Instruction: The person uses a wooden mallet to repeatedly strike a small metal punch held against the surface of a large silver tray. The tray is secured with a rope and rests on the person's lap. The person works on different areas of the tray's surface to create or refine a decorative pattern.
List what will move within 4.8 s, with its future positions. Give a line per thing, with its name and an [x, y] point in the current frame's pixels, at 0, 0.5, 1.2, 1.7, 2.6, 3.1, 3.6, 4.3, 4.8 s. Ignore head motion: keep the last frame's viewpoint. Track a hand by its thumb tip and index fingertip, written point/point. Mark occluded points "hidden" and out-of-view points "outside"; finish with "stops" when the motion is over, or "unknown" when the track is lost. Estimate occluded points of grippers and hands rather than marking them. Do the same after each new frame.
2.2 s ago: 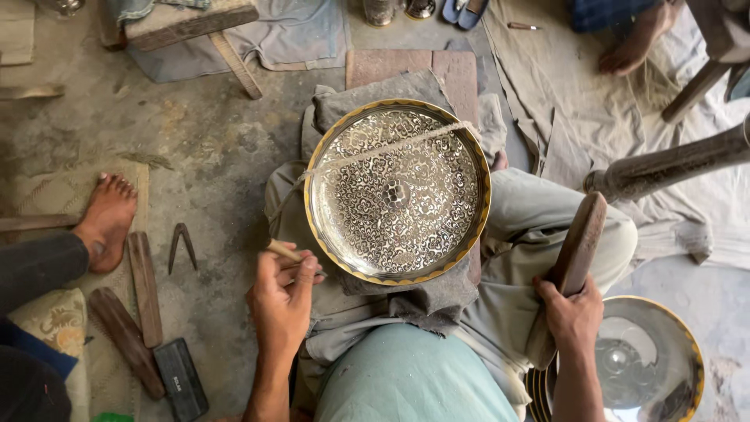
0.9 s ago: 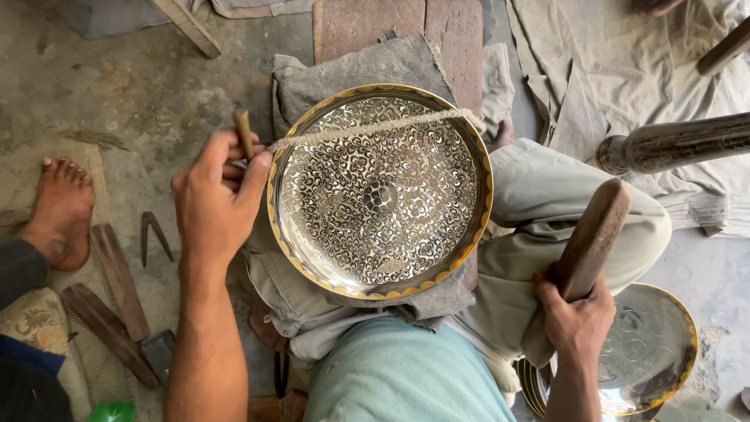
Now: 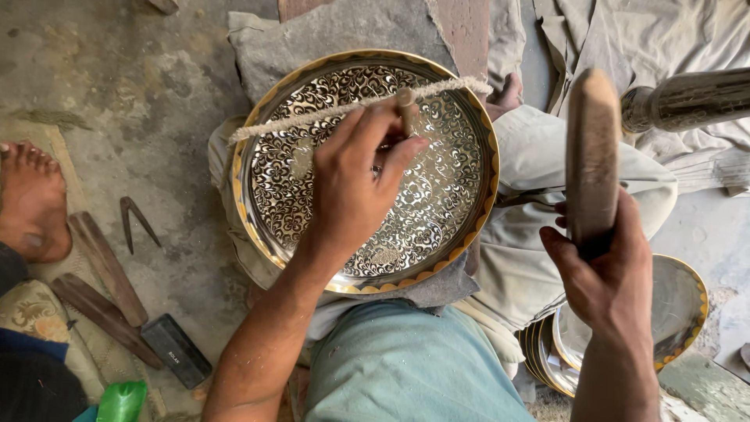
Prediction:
wooden mallet: [592, 193] [636, 162] [673, 125] [675, 109] [608, 195] [636, 168] [669, 78] [522, 149] [716, 122]
small metal punch: [409, 117] [486, 97] [474, 96] [446, 99] [318, 149] [407, 118] [421, 101] [363, 119] [462, 109]
left hand: [424, 136]/[414, 110] [458, 117]/[480, 78] [448, 117]/[466, 86] [441, 119]/[445, 81] [345, 160]/[330, 146] [427, 127]/[411, 108] [441, 117]/[426, 94] [431, 141]/[411, 137] [471, 132]/[476, 80]
right hand: [547, 233]/[587, 187] [579, 214]/[621, 183] [632, 160]/[672, 106] [639, 157]/[669, 88] [577, 228]/[606, 191] [585, 209]/[621, 191] [606, 129]/[620, 68] [627, 163]/[581, 85] [671, 179]/[692, 120]

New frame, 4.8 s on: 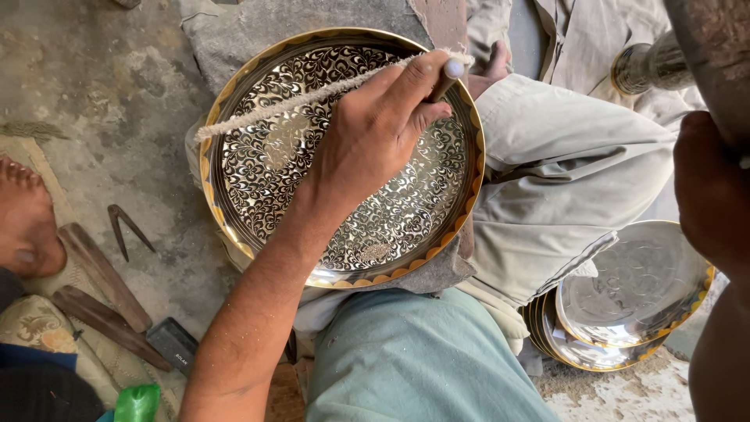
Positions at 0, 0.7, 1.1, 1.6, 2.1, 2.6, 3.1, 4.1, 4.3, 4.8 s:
wooden mallet: [717, 76] [634, 122] [636, 111] [546, 101] [548, 99] [582, 96] [545, 121] [555, 140] [580, 107] [508, 100]
small metal punch: [443, 84] [343, 118] [349, 136] [389, 134] [387, 132] [389, 133] [392, 134] [351, 131] [339, 128] [371, 134]
left hand: [454, 109]/[454, 52] [365, 140]/[344, 103] [369, 152]/[354, 120] [388, 163]/[385, 122] [388, 159]/[384, 123] [387, 163]/[387, 123] [391, 164]/[394, 123] [374, 144]/[364, 121] [368, 141]/[355, 127] [388, 145]/[375, 119]
right hand: [671, 142]/[691, 76] [621, 163]/[654, 102] [605, 152]/[638, 99] [590, 129]/[583, 78] [550, 127]/[555, 66] [542, 121]/[559, 74] [550, 139]/[555, 102] [568, 163]/[574, 107] [557, 153]/[595, 76] [583, 121]/[557, 24]

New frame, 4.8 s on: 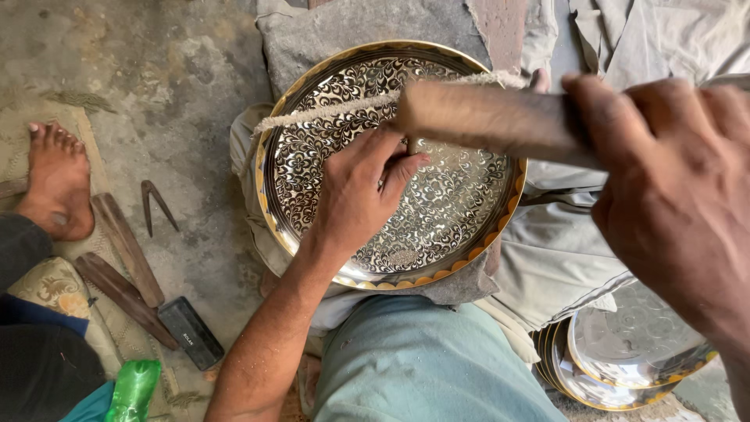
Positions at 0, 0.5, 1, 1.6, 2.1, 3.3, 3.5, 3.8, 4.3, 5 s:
wooden mallet: [557, 127] [626, 113] [611, 89] [587, 93] [648, 98] [603, 73] [604, 49] [547, 99] [562, 70] [567, 61]
small metal punch: [411, 143] [408, 132] [412, 130] [413, 130] [415, 129] [390, 132] [389, 132] [406, 134] [387, 136] [392, 134]
left hand: [426, 156]/[417, 130] [422, 151]/[411, 121] [424, 150]/[414, 118] [426, 151]/[417, 122] [425, 152]/[416, 117] [413, 140]/[398, 132] [412, 142]/[399, 139] [422, 145]/[406, 142] [408, 144]/[394, 131] [412, 142]/[397, 132]
right hand: [628, 155]/[619, 60] [663, 154]/[660, 60] [633, 140]/[615, 58] [624, 136]/[636, 64] [620, 136]/[629, 40] [644, 115]/[626, 28] [641, 112]/[619, 20] [624, 124]/[594, 30] [641, 108]/[595, 10] [623, 93]/[575, 27]

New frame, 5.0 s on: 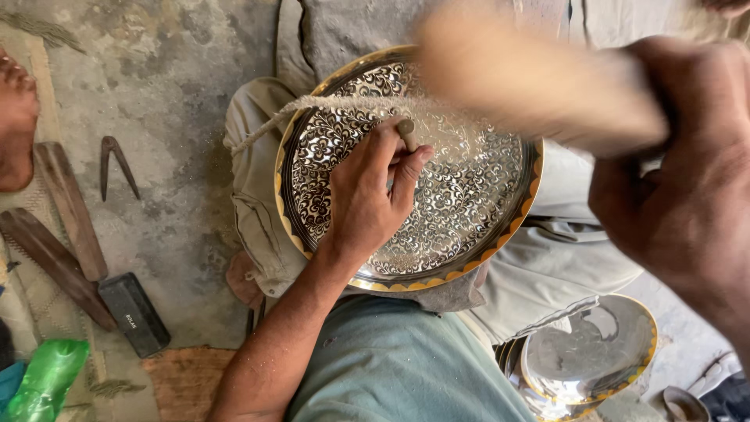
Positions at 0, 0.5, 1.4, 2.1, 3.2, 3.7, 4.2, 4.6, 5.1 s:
wooden mallet: [598, 103] [560, 125] [579, 89] [584, 105] [588, 108] [582, 167] [626, 249] [601, 249] [599, 220]
small metal punch: [409, 138] [415, 142] [400, 131] [410, 128] [390, 138] [363, 137] [296, 179] [308, 37] [379, 138]
engraved silver tray with gold rim: [409, 170] [409, 170] [409, 170] [409, 170] [409, 170] [409, 170] [417, 146] [408, 166] [403, 171]
left hand: [428, 149]/[414, 137] [429, 144]/[414, 145] [418, 141]/[406, 130] [426, 133]/[411, 132] [412, 140]/[400, 140] [405, 141]/[378, 129] [316, 193]/[297, 188] [318, 56]/[299, 20] [398, 155]/[388, 133]
right hand: [638, 142]/[615, 74] [625, 140]/[604, 96] [620, 106]/[618, 25] [605, 102]/[580, 42] [628, 100]/[608, 50] [617, 184]/[574, 117] [574, 266]/[588, 261] [559, 265]/[574, 259] [554, 240]/[575, 226]

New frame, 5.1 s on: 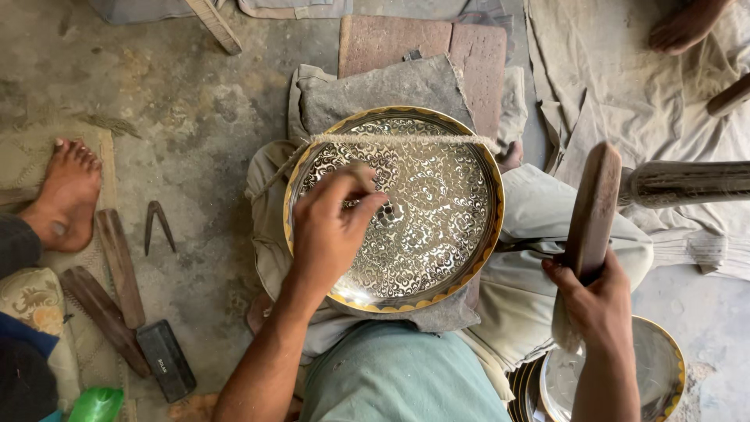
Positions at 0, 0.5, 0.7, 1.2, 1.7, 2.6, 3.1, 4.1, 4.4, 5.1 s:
wooden mallet: [587, 240] [571, 193] [598, 175] [592, 166] [550, 196] [552, 199] [561, 210] [550, 147] [517, 145] [550, 137]
small metal punch: [367, 182] [425, 184] [427, 186] [429, 187] [429, 188] [434, 188] [436, 187] [397, 178] stops
left hand: [384, 194]/[374, 177] [427, 206]/[427, 174] [429, 207]/[431, 176] [430, 207]/[431, 180] [428, 207]/[432, 181] [424, 203]/[434, 179] [428, 203]/[435, 182] [413, 193]/[400, 182] stops
right hand: [547, 262]/[568, 249] [587, 199]/[584, 165] [575, 211]/[594, 171] [571, 199]/[575, 157] [556, 207]/[564, 164] [554, 221]/[569, 178] [575, 221]/[569, 178] [593, 173]/[574, 124] [566, 157]/[539, 116] [564, 164]/[552, 132]

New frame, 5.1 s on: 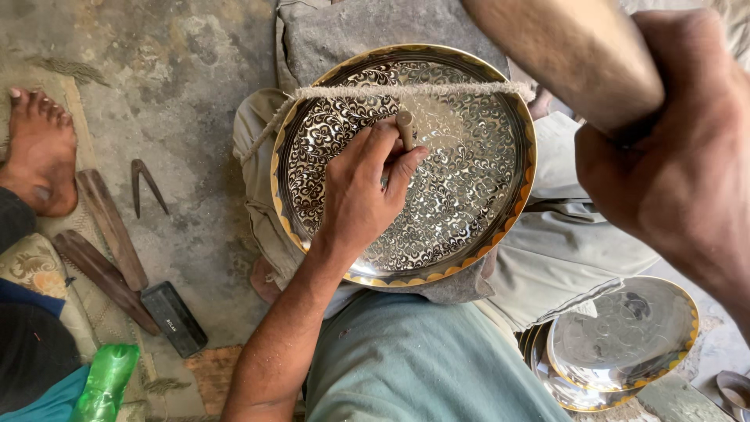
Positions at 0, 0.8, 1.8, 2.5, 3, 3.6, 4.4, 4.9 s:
wooden mallet: [604, 80] [576, 102] [572, 85] [647, 225] [630, 245] [619, 235] [494, 114] [502, 131]
small metal punch: [407, 132] [409, 132] [384, 142] [265, 227] [314, 29] [354, 145] [374, 165] [377, 185]
left hand: [425, 150]/[407, 138] [422, 149]/[412, 128] [411, 149]/[398, 155] [296, 233]/[273, 218] [317, 68]/[299, 37] [378, 159]/[361, 136] [397, 168]/[386, 165] [396, 175]/[383, 164]
right hand: [616, 115]/[609, 73] [601, 162]/[600, 102] [594, 114]/[615, 23] [603, 236]/[630, 228] [588, 242]/[608, 238] [579, 235]/[608, 228] [533, 133]/[513, 67] [521, 113]/[500, 82]

